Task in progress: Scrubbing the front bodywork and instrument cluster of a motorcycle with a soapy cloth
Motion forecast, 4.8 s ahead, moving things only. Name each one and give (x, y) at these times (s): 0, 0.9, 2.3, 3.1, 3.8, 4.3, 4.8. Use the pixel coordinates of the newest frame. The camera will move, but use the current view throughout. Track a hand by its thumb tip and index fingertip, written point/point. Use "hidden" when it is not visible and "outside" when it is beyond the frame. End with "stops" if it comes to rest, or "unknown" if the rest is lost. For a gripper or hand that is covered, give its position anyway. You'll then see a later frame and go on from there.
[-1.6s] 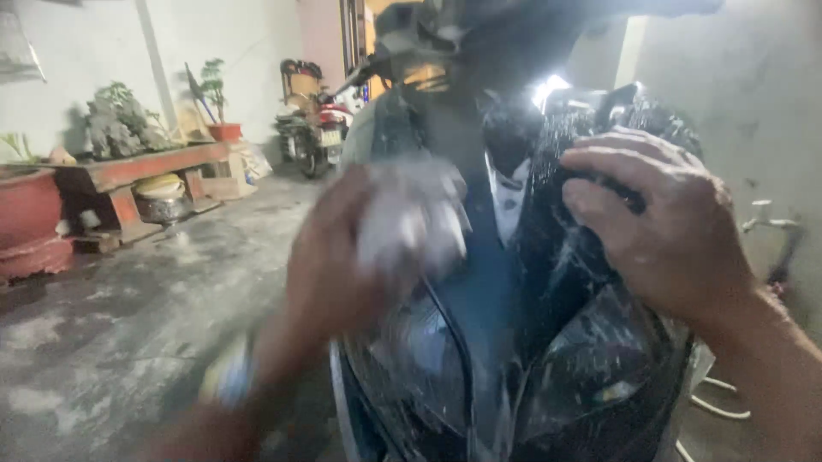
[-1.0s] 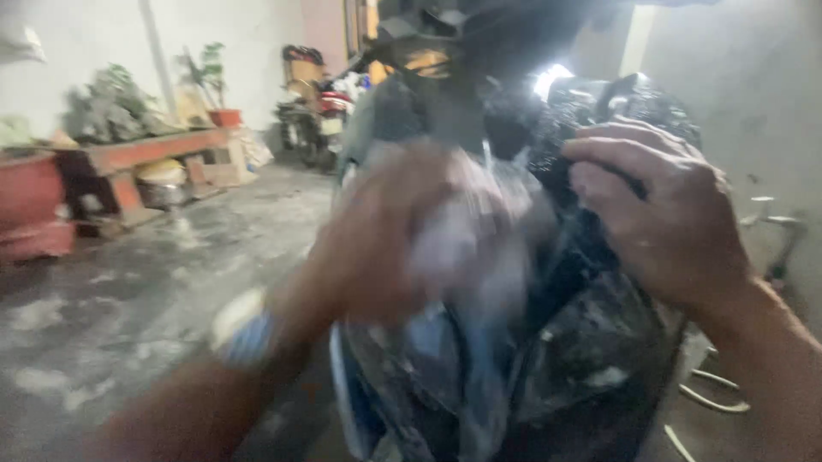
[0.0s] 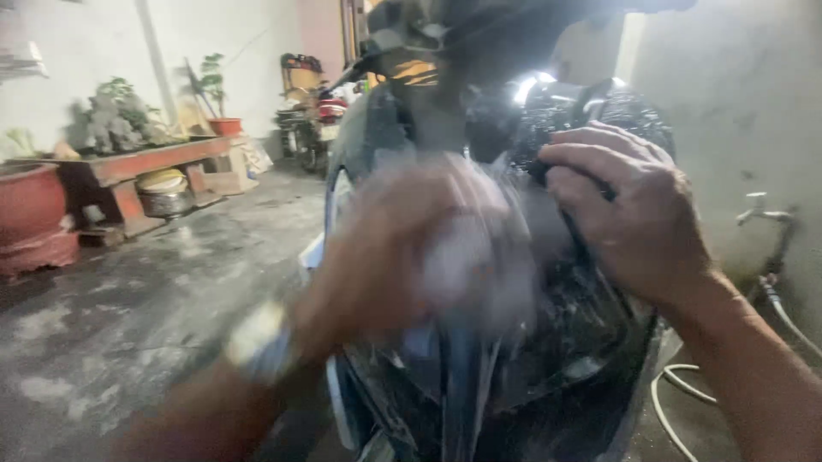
soapy white cloth: (469, 254) (454, 374) (435, 296) (427, 193) (454, 227) (452, 290) (459, 243)
left hand: (463, 282)/(485, 211) (464, 403)/(469, 359) (438, 347)/(446, 251) (441, 222)/(448, 164) (458, 248)/(461, 196) (469, 333)/(476, 238) (467, 274)/(463, 205)

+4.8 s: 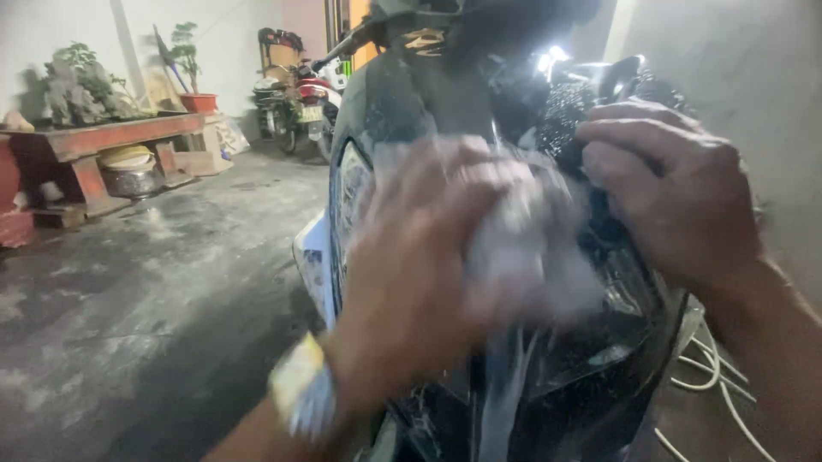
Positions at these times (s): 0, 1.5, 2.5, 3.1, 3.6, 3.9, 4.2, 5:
soapy white cloth: (520, 234) (634, 206) (678, 189) (625, 160) (646, 77) (632, 63) (640, 20) (635, 4)
left hand: (534, 268)/(522, 192) (571, 308)/(530, 174) (534, 268)/(540, 190) (524, 250)/(536, 188) (511, 238)/(511, 196) (477, 90)/(484, 70) (519, 106)/(473, 30) (527, 113)/(487, 32)
right hand: (598, 155)/(584, 135) (639, 246)/(677, 183) (666, 215)/(668, 176) (597, 197)/(607, 130) (617, 81)/(594, 54) (632, 98)/(631, 66) (640, 43)/(636, 33) (611, 32)/(630, 40)

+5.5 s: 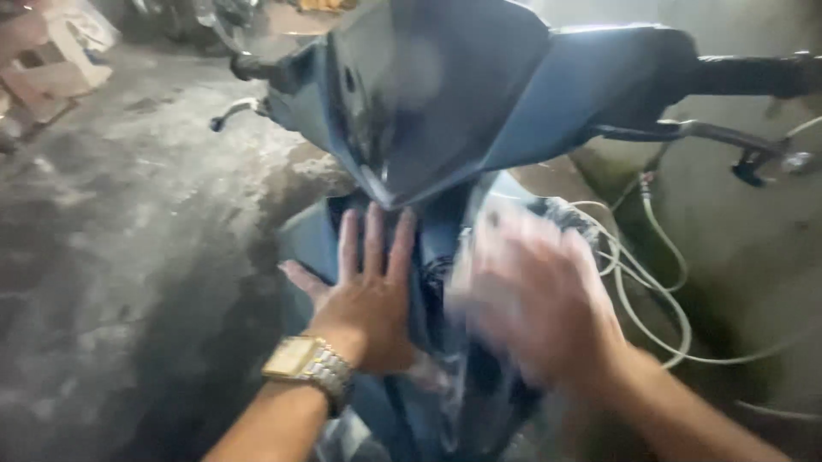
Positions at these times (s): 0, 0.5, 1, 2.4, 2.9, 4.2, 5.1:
soapy white cloth: (501, 257) (504, 232) (470, 288) (522, 216) (488, 340) (492, 13) (401, 7)
left hand: (444, 383)/(405, 214) (418, 373)/(407, 213) (422, 397)/(408, 211) (420, 397)/(409, 222) (423, 366)/(406, 207) (333, 285)/(335, 279) outside
right hand: (474, 314)/(470, 275) (485, 284)/(487, 237) (460, 288)/(476, 235) (493, 247)/(505, 206) (474, 345)/(483, 334) (482, 15)/outside (424, 6)/outside

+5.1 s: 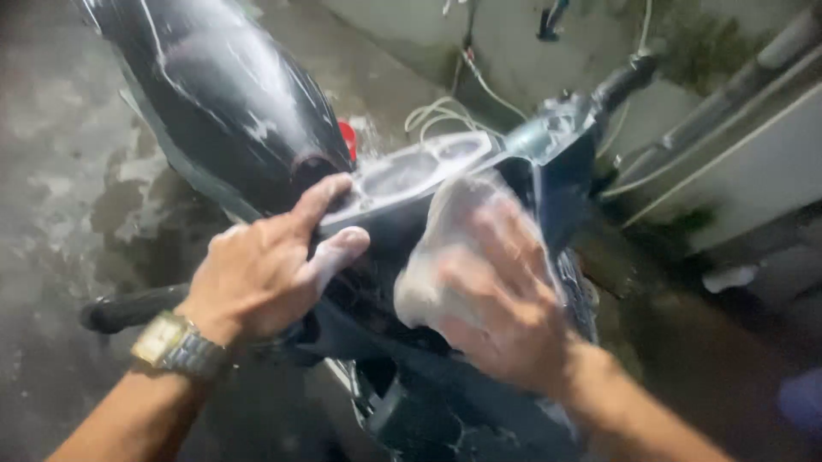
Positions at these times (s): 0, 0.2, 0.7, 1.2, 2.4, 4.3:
soapy white cloth: (452, 244) (489, 152) (537, 83) (520, 103) (226, 188) (453, 49)
left hand: (358, 225)/(349, 172) (341, 209)/(343, 169) (323, 199)/(325, 160) (279, 190)/(305, 175) (244, 168)/(278, 176) (328, 121)/(340, 106)
right hand: (481, 240)/(468, 225) (459, 213)/(470, 177) (549, 126)/(504, 165) (475, 121)/(466, 143) (201, 226)/(221, 203) (388, 74)/(397, 60)

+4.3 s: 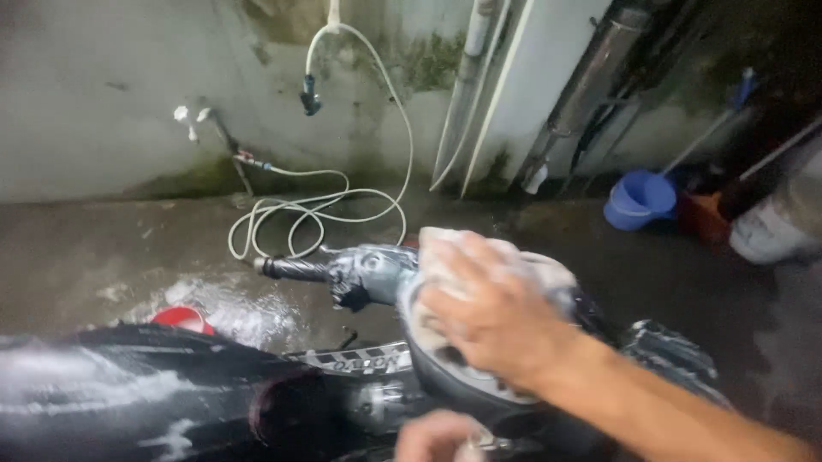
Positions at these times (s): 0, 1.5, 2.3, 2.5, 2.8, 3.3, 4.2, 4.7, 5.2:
soapy white cloth: (488, 272) (555, 369) (357, 254) (461, 269) (415, 257) (362, 259) (410, 361) (508, 353) (422, 266)
left hand: (450, 430)/(445, 404) (473, 328)/(477, 291) (367, 243)/(371, 234) (465, 267)/(469, 238) (420, 238)/(400, 254) (363, 247)/(366, 248) (412, 325)/(421, 324) (543, 409)/(546, 348) (418, 281)/(435, 235)
right hand: (447, 332)/(437, 312) (604, 448)/(661, 330) (618, 454)/(686, 336) (630, 454)/(680, 339) (614, 446)/(679, 335) (614, 442)/(671, 330) (602, 434)/(672, 326) (631, 447)/(676, 333) (611, 436)/(679, 342)

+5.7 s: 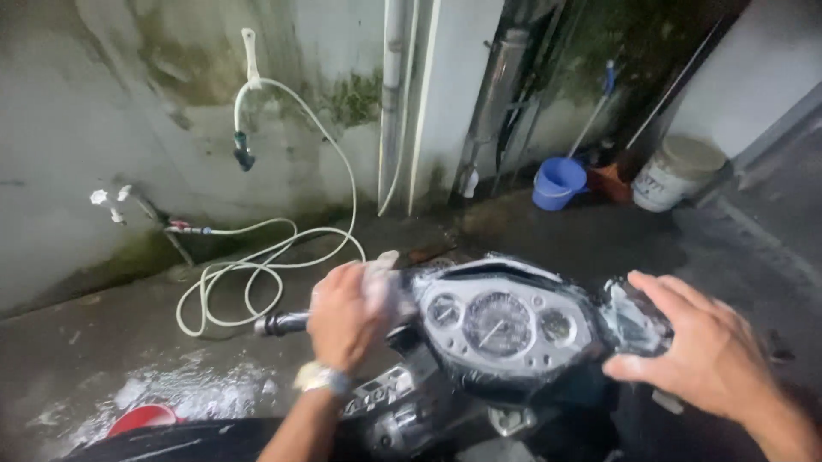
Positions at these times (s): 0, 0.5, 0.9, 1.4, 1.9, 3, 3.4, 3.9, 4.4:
soapy white cloth: (381, 290) (417, 288) (452, 280) (537, 310) (594, 329) (593, 339) (377, 320) (453, 300) (587, 325)
left hand: (385, 280)/(373, 271) (430, 271)/(422, 273) (458, 314)/(447, 247) (547, 346)/(561, 293) (637, 365)/(630, 318) (644, 342)/(625, 317) (389, 302)/(375, 285) (455, 296)/(452, 282) (593, 327)/(577, 321)
right hand: (609, 371)/(634, 275) (612, 368)/(636, 272) (619, 365)/(644, 278) (623, 367)/(645, 283) (643, 363)/(645, 285) (661, 364)/(639, 287) (604, 365)/(636, 285) (626, 369)/(653, 284) (627, 367)/(647, 281)

